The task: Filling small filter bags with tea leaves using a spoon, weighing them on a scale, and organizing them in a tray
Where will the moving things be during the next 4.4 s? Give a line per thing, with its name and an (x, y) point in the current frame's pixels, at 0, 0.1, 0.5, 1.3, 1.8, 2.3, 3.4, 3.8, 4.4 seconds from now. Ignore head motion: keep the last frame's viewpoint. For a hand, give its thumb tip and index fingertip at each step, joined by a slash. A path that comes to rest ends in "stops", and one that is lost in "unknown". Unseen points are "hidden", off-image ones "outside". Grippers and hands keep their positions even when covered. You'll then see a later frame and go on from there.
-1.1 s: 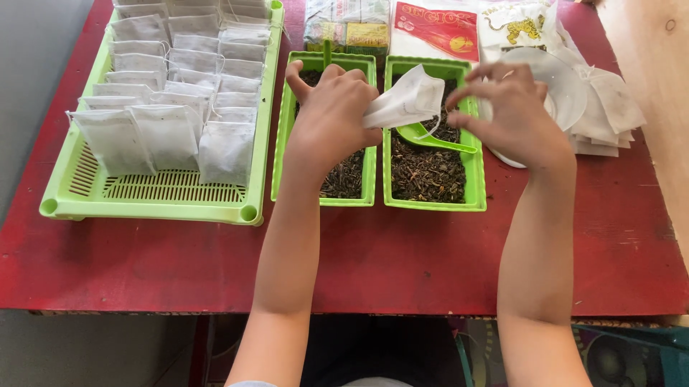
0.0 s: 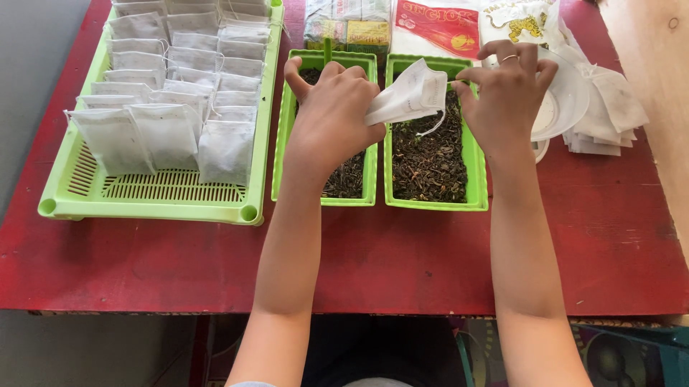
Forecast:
white drawstring filter bag: (410, 96) (410, 95) (412, 97) (409, 101) (388, 108) (402, 116) (388, 97) (403, 93) (433, 78)
green plastic soup spoon: hidden hidden (427, 125) (446, 121) (475, 91) (477, 82) (433, 122) (433, 133) (433, 133)
left hand: (381, 128)/(369, 124) (382, 128)/(369, 123) (380, 128)/(369, 124) (378, 129)/(367, 128) (340, 131)/(350, 134) (363, 145)/(360, 147) (382, 135)/(350, 140) (391, 128)/(363, 137) (422, 128)/(400, 90)
right hand: (454, 80)/(460, 75) (450, 86)/(453, 78) (443, 111)/(443, 109) (465, 93)/(469, 92) (529, 56)/(530, 56) (539, 42)/(537, 52) (457, 91)/(467, 94) (448, 110)/(449, 97) (454, 76)/(459, 78)

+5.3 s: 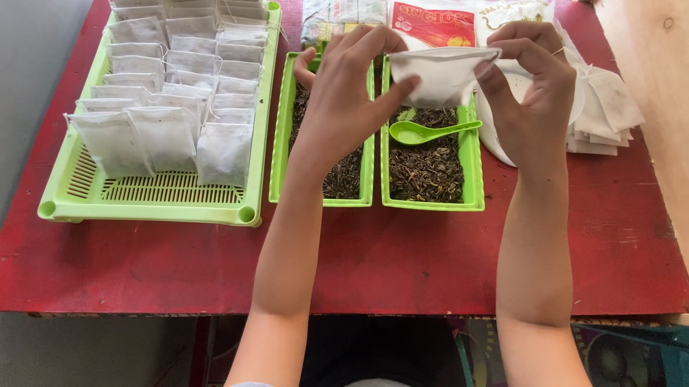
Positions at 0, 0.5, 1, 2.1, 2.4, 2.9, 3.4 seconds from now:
white drawstring filter bag: (439, 76) (442, 81) (436, 56) (432, 79) (425, 80) (426, 85) (420, 89)
left hand: (419, 85)/(400, 58) (428, 136)/(418, 109) (414, 120)/(403, 110) (419, 99)/(395, 110) (415, 96)/(398, 101) (421, 92)/(406, 96) (403, 83)/(396, 90)
right hand: (474, 61)/(478, 61) (488, 68)/(486, 74) (429, 105)/(431, 78) (422, 94)/(425, 82) (421, 102)/(420, 82) (430, 98)/(429, 86) (439, 82)/(443, 69)

